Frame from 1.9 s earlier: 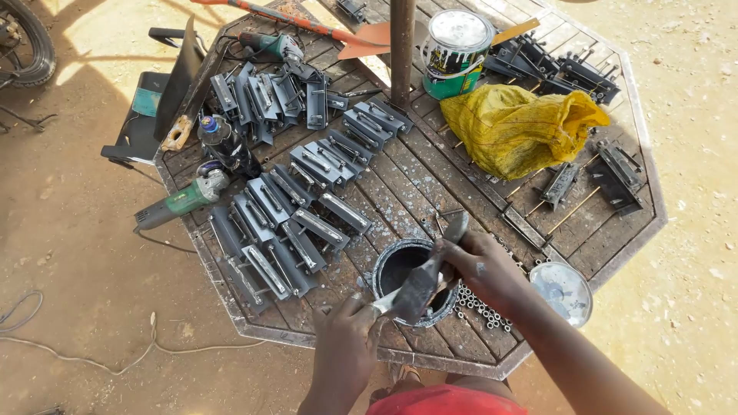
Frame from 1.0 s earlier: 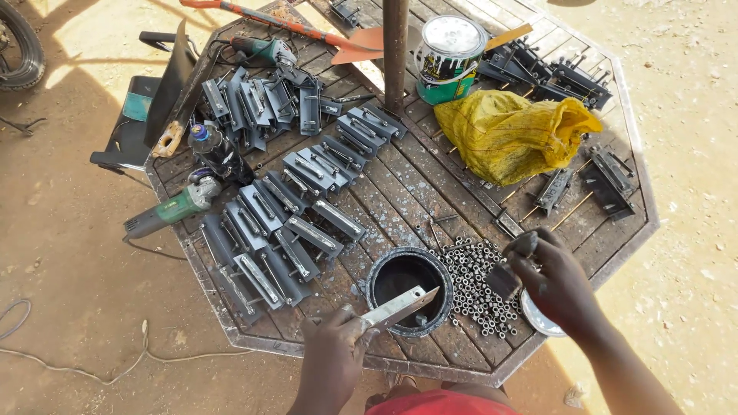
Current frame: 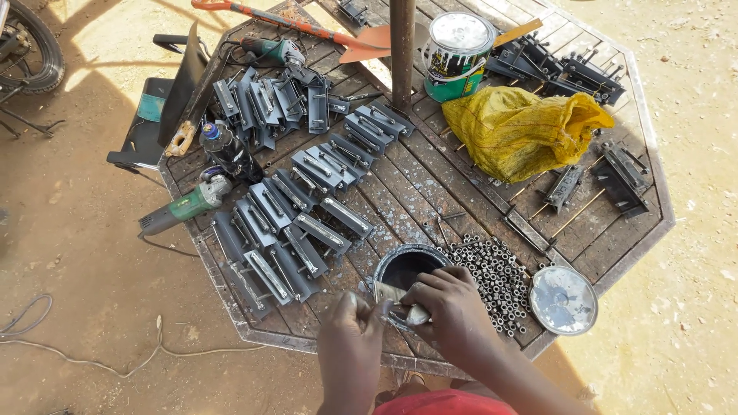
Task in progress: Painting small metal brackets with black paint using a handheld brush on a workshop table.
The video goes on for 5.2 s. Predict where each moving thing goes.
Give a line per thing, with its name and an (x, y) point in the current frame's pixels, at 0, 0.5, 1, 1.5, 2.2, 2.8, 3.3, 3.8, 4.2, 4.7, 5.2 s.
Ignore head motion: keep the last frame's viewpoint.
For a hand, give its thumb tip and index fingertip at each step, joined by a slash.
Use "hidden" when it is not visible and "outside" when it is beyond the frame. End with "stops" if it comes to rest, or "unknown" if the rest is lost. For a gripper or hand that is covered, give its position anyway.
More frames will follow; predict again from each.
paintbrush: (417, 311) (416, 313) (466, 277) (433, 264) (474, 228) (410, 289) (466, 265) (454, 259) (458, 257) (477, 247) (446, 270)
metal angle bracket: (390, 295) (388, 291) (383, 281) (396, 284) (378, 267) (339, 304) (381, 289) (399, 281) (394, 277) (396, 278) (408, 277)
left hand: (390, 307)/(369, 327) (379, 310)/(394, 326) (353, 312)/(370, 317) (370, 305)/(384, 316) (349, 297)/(355, 297) (309, 332)/(321, 342) (349, 311)/(362, 326) (368, 304)/(385, 304) (365, 301)/(374, 310) (363, 304)/(369, 310) (379, 304)/(367, 299)
right hand: (407, 322)/(409, 310) (393, 315)/(397, 331) (488, 250)/(463, 259) (435, 274)/(429, 263) (474, 235)/(468, 224) (406, 287)/(405, 277) (480, 268)/(472, 264) (463, 268)/(458, 266) (466, 266)/(460, 258) (488, 261)/(475, 250) (460, 281)/(450, 267)

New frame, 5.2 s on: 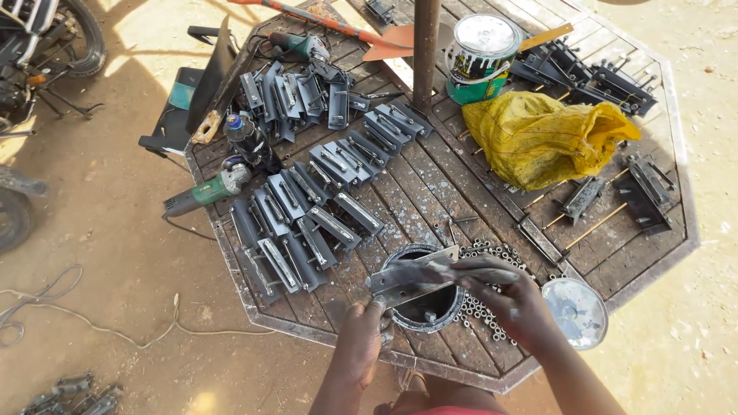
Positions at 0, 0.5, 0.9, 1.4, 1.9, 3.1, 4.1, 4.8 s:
paintbrush: (450, 273) (504, 273) (471, 284) (491, 266) (530, 234) (517, 244) (518, 248) (489, 250)
metal angle bracket: (413, 278) (439, 279) (434, 283) (445, 270) (427, 262) (442, 258) (447, 264) (452, 269)
left hand: (381, 301)/(371, 295) (413, 297)/(414, 295) (411, 305)/(420, 309) (420, 288)/(406, 280) (400, 289)/(406, 284) (414, 282)/(401, 276) (418, 282)/(423, 281) (422, 290)/(430, 287)
right hand: (463, 285)/(454, 270) (515, 282)/(495, 272) (482, 295)/(463, 281) (492, 277)/(476, 263) (547, 225)/(537, 232) (525, 253)/(520, 246) (526, 256)/(518, 250) (507, 253)/(495, 242)

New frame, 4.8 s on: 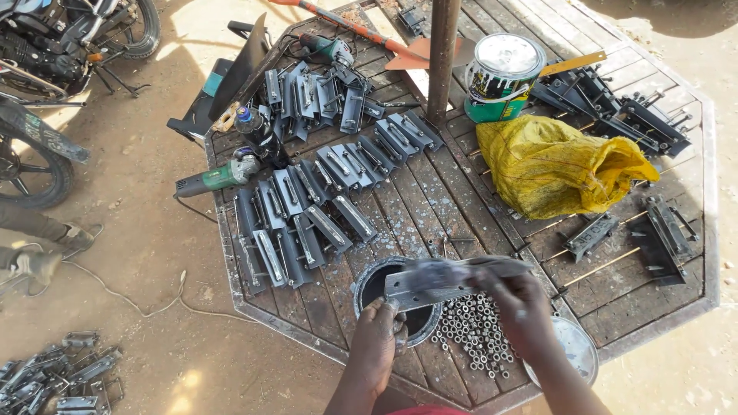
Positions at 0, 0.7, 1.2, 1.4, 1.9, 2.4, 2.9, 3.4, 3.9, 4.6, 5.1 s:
paintbrush: (464, 273) (458, 268) (544, 248) (521, 264) (516, 270) (515, 275) (468, 284) (539, 267) (518, 266) (551, 272) (511, 273)
metal angle bracket: (427, 287) (426, 279) (420, 286) (418, 281) (408, 277) (410, 281) (421, 285) (412, 289) (422, 297) (425, 298) (380, 263)
left hand: (392, 303)/(402, 302) (392, 296)/(393, 312) (376, 310)/(381, 307) (371, 306)/(379, 303) (369, 299)/(375, 299) (371, 305)/(375, 294) (380, 307)/(378, 295) (370, 308)/(373, 297) (388, 327)/(387, 330) (372, 318)/(369, 325) (373, 312)/(373, 316)
right hand: (480, 279)/(472, 266) (456, 281)/(446, 283) (566, 252)/(563, 260) (534, 265)/(534, 275) (534, 270)/(521, 276) (528, 271)/(511, 283) (484, 279)/(472, 278) (546, 272)/(538, 270) (548, 270)/(529, 261) (564, 271)/(553, 270) (520, 279)/(511, 280)

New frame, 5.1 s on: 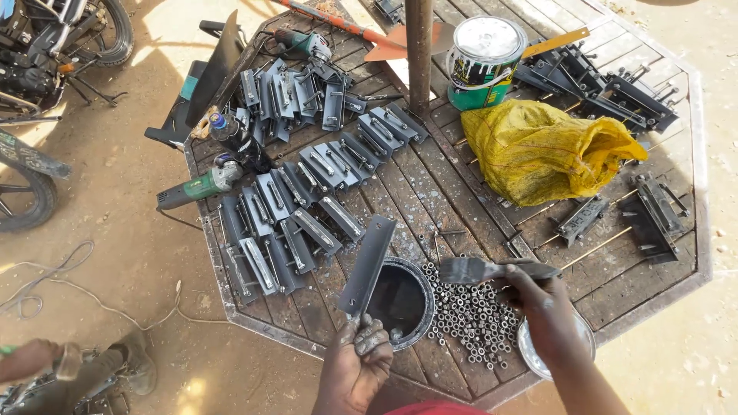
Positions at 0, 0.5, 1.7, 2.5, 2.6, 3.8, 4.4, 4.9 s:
paintbrush: (496, 271) (428, 285) (409, 288) (390, 278) stops
metal angle bracket: (367, 266) (367, 268) (336, 279) (365, 289) (365, 292) (354, 335) (376, 324) (369, 287)
left hand: (363, 317)/(363, 322) (365, 318)/(371, 323) (329, 325)/(335, 337) (349, 327)/(361, 324) (347, 327)/(361, 326) (318, 337)/(320, 353) (338, 356)/(344, 356) (347, 325)/(356, 315)
right hand: (508, 273)/(499, 274) (440, 276)/(435, 290) (413, 347)/(410, 300) (355, 337)/(349, 326) (353, 336)/(351, 329) (422, 265)/(416, 254) (445, 265)/(450, 268) (444, 256)/(447, 260)

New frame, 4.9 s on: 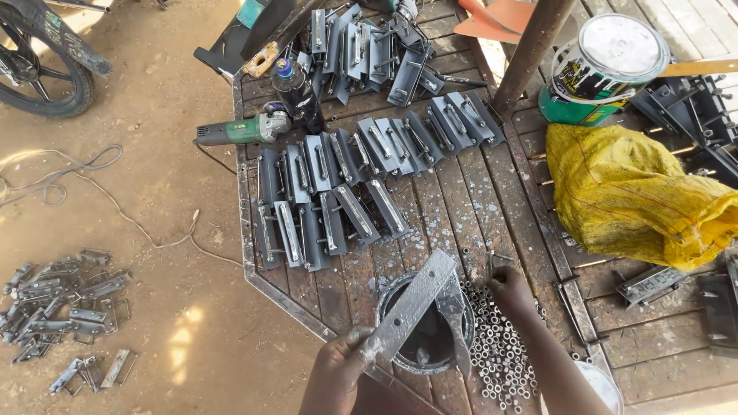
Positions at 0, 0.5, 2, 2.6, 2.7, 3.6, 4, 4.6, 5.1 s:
metal angle bracket: (408, 307) (421, 306) (433, 339) (443, 351) (439, 343) (401, 314) (399, 317) outside (377, 339)
clamp plate with two bolts: (490, 265) (560, 299) (446, 346) (448, 362) (447, 352) (399, 315) (394, 314) outside (367, 369)
left hand: (377, 343)/(387, 331) (386, 341)/(392, 327) (393, 366)/(403, 362) (399, 369)/(401, 377) (395, 366)/(392, 347) (371, 357)/(376, 345) (354, 356)/(361, 341) (358, 397)/(362, 401) (343, 338)/(355, 316)
right hand: (485, 281)/(487, 286) (552, 322)/(550, 304) (455, 346)/(493, 358) (446, 362)/(475, 354) (479, 343)/(499, 346) (467, 348)/(485, 345) (491, 333)/(497, 339) (441, 369)/(409, 358) (412, 335)/(409, 337)

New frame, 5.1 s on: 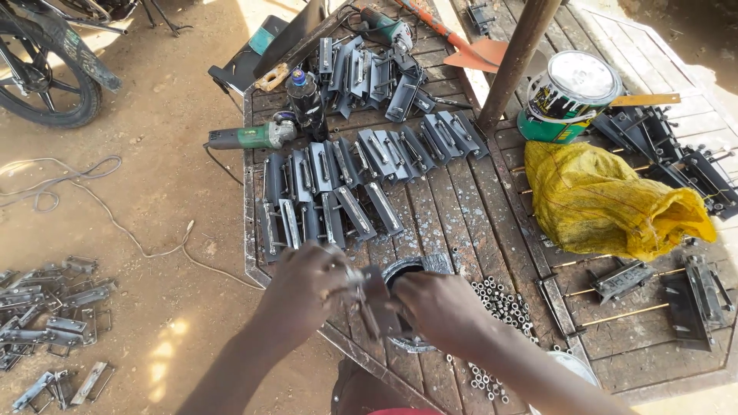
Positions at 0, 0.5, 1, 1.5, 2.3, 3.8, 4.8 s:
paintbrush: (439, 267) (439, 267) (439, 267) (452, 283) (500, 299) (480, 345) (477, 367)
metal angle bracket: (376, 302) (366, 268) (353, 296) (348, 292) (345, 278) (348, 260) (384, 305)
clamp plate with two bolts: (369, 316) hidden hidden hidden (343, 275) (364, 255) hidden
left hand: (346, 299)/(357, 278) (370, 293)/(394, 283) (354, 297)/(370, 298) (343, 304)/(349, 301) (353, 321)/(299, 276) (367, 306)/(316, 243) (415, 305)/(365, 260)
right hand: (407, 301)/(404, 303) (386, 273)/(386, 289) (365, 310)/(363, 315) (421, 323)/(406, 309) (502, 313)/(488, 283) (476, 323)/(469, 334) (445, 340)/(446, 328)

